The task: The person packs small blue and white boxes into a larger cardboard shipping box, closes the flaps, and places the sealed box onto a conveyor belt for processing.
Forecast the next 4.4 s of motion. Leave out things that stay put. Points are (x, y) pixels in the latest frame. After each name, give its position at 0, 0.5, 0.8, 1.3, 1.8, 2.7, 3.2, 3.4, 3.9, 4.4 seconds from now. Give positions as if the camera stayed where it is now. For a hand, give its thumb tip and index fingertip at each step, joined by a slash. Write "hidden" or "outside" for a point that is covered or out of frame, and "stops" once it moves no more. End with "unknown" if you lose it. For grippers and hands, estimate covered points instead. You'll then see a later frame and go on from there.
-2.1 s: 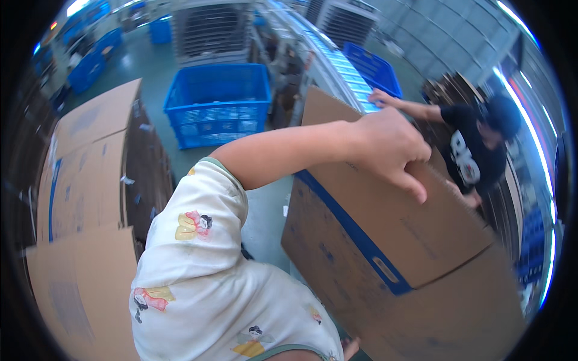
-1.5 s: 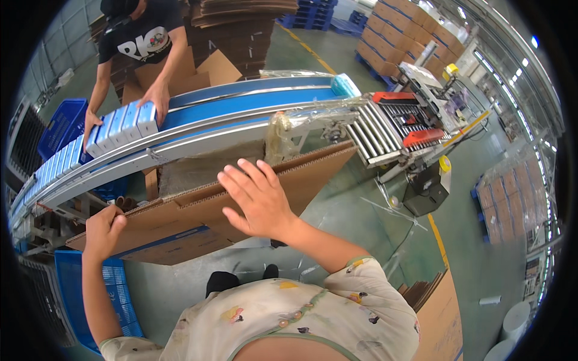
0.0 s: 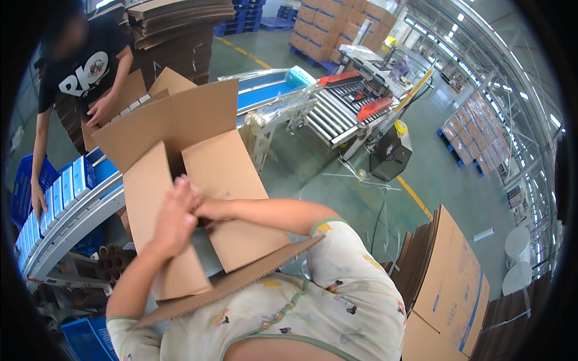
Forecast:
large cardboard shipping box: (194, 199) (192, 195) (192, 207) (204, 214) (228, 203) (187, 242) (210, 222) (205, 224) (203, 224) (186, 244)
left hand: (191, 216)/(184, 184) (171, 208)/(181, 195) (151, 240)/(137, 228) (156, 225)/(148, 219) (150, 239)/(163, 234) (161, 281)/(171, 273) (195, 275)/(203, 274) (197, 287)/(206, 284) (196, 298)/(205, 293) (149, 326)/(144, 317)
right hand: (197, 224)/(198, 226) (209, 241)/(221, 222) (188, 184)/(200, 177) (237, 173)/(235, 154) (260, 159)/(267, 141) (191, 188)/(194, 157) (218, 155)/(223, 138) (214, 158)/(224, 151) (223, 151)/(233, 152) (219, 176)/(213, 189)

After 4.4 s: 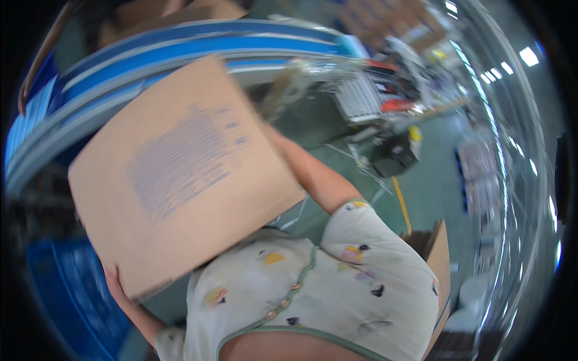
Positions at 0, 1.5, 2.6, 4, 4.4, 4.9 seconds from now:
large cardboard shipping box: (185, 176) (187, 176) (200, 173) (199, 171) (195, 167) (177, 160)
row of blue and white packs: hidden hidden hidden hidden (55, 102) (74, 96)
left hand: (116, 263)/(113, 250) (115, 182)/(116, 179) (139, 187)/(130, 179) (179, 243)/(177, 236) (185, 236)/(185, 235) (63, 97)/(57, 95)
right hand: (250, 112)/(235, 125) (267, 121)/(272, 117) (250, 151)/(251, 153) (248, 223)/(243, 207) (253, 213)/(251, 208) (226, 150)/(223, 161)

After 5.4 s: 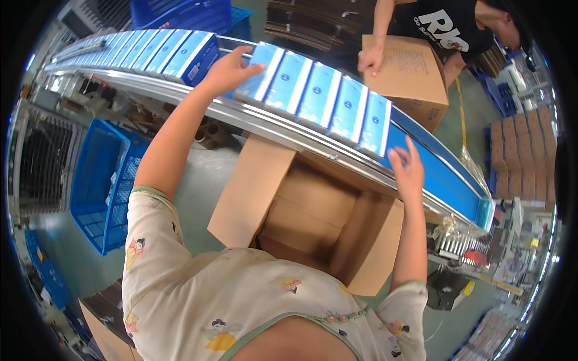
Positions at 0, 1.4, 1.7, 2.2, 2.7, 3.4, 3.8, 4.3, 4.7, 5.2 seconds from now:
row of blue and white packs: (316, 97) (295, 245) (279, 235) (300, 249) stops
row of blue and white packs: hidden hidden (210, 65) (236, 70) (252, 74) (362, 124) (337, 236) (304, 231) (311, 229) (311, 229)
left hand: (264, 70)/(244, 50) (279, 239)/(282, 228) (311, 212)/(316, 208) (196, 51)/(181, 50) (218, 50)/(195, 43) (324, 76)/(290, 34) (310, 228)/(285, 187) (302, 209)/(294, 207) (266, 152)/(270, 153) (227, 77)/(216, 69)
right hand: (391, 153)/(405, 141) (303, 251)/(299, 233) (295, 245)/(292, 227) (325, 231)/(322, 219) (410, 179)/(413, 161) (415, 144)/(426, 135) (365, 256)/(380, 243) (319, 215)/(317, 217) (358, 214)/(352, 218) (365, 216)/(358, 225)

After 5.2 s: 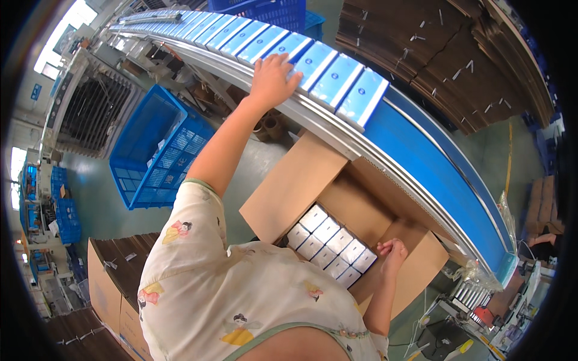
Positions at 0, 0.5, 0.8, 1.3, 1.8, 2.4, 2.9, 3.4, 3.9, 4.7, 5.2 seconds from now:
row of blue and white packs: (312, 68) (356, 97) (413, 137) (391, 233) (350, 223) (356, 223) stops
row of blue and white packs: hidden hidden hidden hidden hidden hidden (320, 69) (394, 147) (444, 185) (367, 210) (367, 213)
left hand: (299, 73)/(289, 63) (321, 69)/(305, 45) (382, 115)/(361, 87) (361, 219)/(355, 147) (343, 204)/(334, 188) (355, 165)/(356, 169) (307, 67)/(301, 56) (331, 75)/(315, 51) (409, 125)/(401, 92) (345, 197)/(347, 181) (362, 192)/(360, 179)
right hand: (395, 241)/(386, 247) (434, 214)/(443, 203) (442, 174)/(460, 165) (432, 277)/(465, 264) (374, 229)/(382, 231) (377, 217)/(375, 214) (365, 245)/(363, 240) (446, 201)/(455, 194) (468, 192)/(474, 179) (381, 237)/(395, 226) (381, 208)/(383, 206)

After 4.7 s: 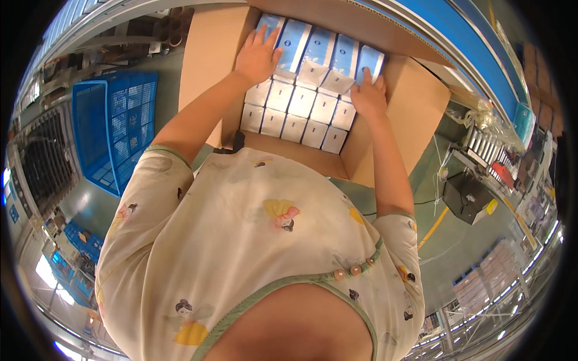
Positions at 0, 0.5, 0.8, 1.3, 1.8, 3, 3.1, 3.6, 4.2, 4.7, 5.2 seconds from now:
row of blue and white packs: hidden hidden hidden hidden outside (316, 98) (301, 135) (286, 141) stops
left hand: (280, 51)/(275, 33) (299, 38)/(292, 26) (289, 39)/(275, 20) (291, 68)/(290, 54) outside (246, 88)/(206, 23) (256, 119)/(236, 86) (257, 129)/(265, 116) outside outside unknown
right hand: (351, 83)/(366, 66) (336, 49)/(341, 47) (343, 79)/(353, 53) (335, 105)/(338, 94) (365, 93)/(355, 101) (393, 141)/(428, 114) (352, 152)/(366, 131) (305, 123)/(310, 123) (328, 101)/(326, 96) outside outside

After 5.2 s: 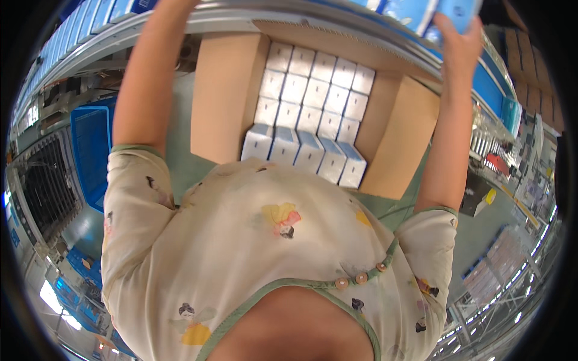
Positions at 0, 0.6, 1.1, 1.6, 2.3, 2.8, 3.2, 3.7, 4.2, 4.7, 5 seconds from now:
row of blue and white packs: (388, 9) (307, 128) (308, 124) (309, 132) stops
row of blue and white packs: hidden hidden outside outside outside (318, 101) (315, 97) (306, 91) (306, 91) (306, 91) hidden
row of blue and white packs: hidden hidden hidden hidden hidden hidden hidden outside outside outside (356, 92)
left hand: outside (295, 97)/(279, 97) (241, 9)/(256, 16) outside outside (293, 72)/(268, 70) (294, 66)/(290, 66) outside outside outside (289, 99)/(217, 20)
right hand: (437, 18)/(454, 14) (348, 115)/(353, 122) (345, 114)/(347, 119) (353, 80)/(349, 65) (444, 41)/(466, 34) (355, 97)/(368, 103) (341, 90)/(337, 87) (343, 89)/(345, 87) (379, 31)/(384, 15) (430, 13)/(443, 8) (432, 133)/(465, 127)

